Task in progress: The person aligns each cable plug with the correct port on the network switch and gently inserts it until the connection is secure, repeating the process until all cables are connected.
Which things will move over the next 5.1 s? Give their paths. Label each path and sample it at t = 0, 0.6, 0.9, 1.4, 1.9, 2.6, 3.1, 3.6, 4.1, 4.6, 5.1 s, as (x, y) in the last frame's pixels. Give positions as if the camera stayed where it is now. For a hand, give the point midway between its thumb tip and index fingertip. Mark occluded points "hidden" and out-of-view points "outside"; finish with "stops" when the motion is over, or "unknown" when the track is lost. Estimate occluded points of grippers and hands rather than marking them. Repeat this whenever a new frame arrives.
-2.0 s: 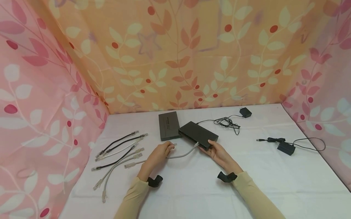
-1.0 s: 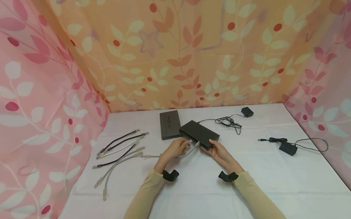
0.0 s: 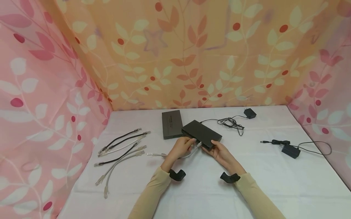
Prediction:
gray ethernet cable: (167, 156) (169, 159) (169, 160) (169, 161) (170, 162) (170, 162) (168, 159) (179, 160) (183, 156) stops
left hand: (194, 144) (197, 144) (198, 144) (198, 144) (197, 145) (198, 144) (199, 143) (199, 145) (196, 139) (187, 134) unknown
right hand: (210, 139) (213, 136) (214, 136) (211, 139) (209, 140) (209, 140) (209, 140) (209, 140) (211, 139) (215, 137) (223, 137)

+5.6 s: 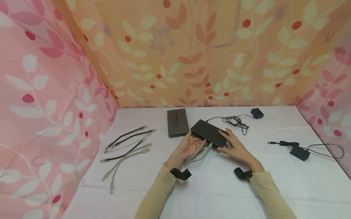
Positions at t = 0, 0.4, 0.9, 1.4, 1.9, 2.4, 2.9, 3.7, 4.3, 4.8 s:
gray ethernet cable: (120, 164) (120, 164) (120, 164) (120, 164) (120, 164) hidden hidden (126, 161) (132, 160) (149, 164)
left hand: (195, 135) (196, 136) (194, 136) (166, 131) (147, 140) (142, 150) (137, 152) (143, 148) (153, 145) (167, 144)

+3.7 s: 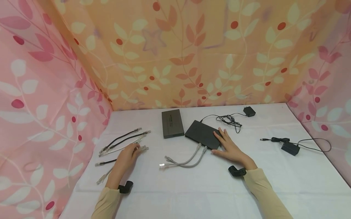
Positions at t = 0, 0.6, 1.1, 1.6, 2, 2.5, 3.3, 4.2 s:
gray ethernet cable: (121, 163) (126, 161) (144, 165) (155, 165) (169, 165) (177, 168) (179, 167) (180, 166)
left hand: (138, 150) (148, 146) (162, 145) (173, 147) (181, 147) (187, 147) (192, 146) (193, 144)

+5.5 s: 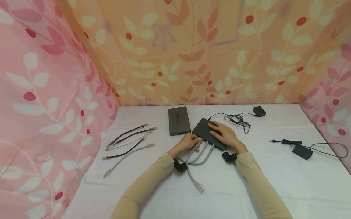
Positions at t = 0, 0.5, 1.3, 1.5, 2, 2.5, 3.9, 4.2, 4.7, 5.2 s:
gray ethernet cable: (126, 156) (126, 156) (126, 156) (126, 156) (126, 156) (122, 160) (135, 156) (138, 154) (143, 153) (150, 154)
left hand: (200, 143) (199, 144) (185, 145) (180, 143) (160, 141) (146, 146) (158, 147) (163, 145) (170, 145) (176, 146)

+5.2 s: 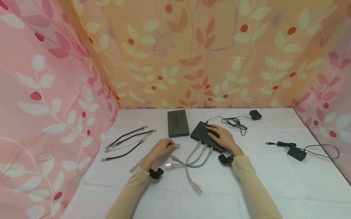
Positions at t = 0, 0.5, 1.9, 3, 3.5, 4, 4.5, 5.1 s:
gray ethernet cable: (149, 155) (159, 158) (177, 161) (185, 164) stops
left hand: (175, 147) (182, 145) (191, 143) stops
right hand: (207, 131) (207, 131) (207, 131) (207, 131) (207, 131) (207, 131) (207, 132) (209, 139)

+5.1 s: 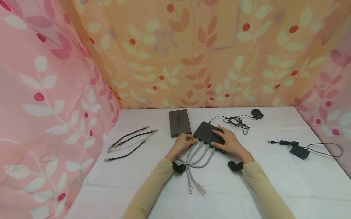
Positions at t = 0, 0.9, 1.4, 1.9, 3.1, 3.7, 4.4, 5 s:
black network switch: (211, 136) (216, 133) (218, 129) (220, 124) (223, 118) stops
gray ethernet cable: (201, 167) (207, 167) (215, 162) (223, 156) (228, 148) stops
gray ethernet cable: (195, 162) (201, 164) (208, 161) (217, 156) (222, 148) stops
gray ethernet cable: (189, 167) (198, 168) (207, 164) (216, 159) (223, 151) stops
gray ethernet cable: (187, 163) (196, 167) (204, 161) (213, 155) (219, 148) stops
left hand: (196, 141) (200, 144) (206, 140) (209, 138) (213, 131) (211, 132) (214, 144) (221, 148)
right hand: (212, 138) (223, 144) (228, 138) (230, 131) (234, 124) (233, 124) (235, 128) (236, 129)

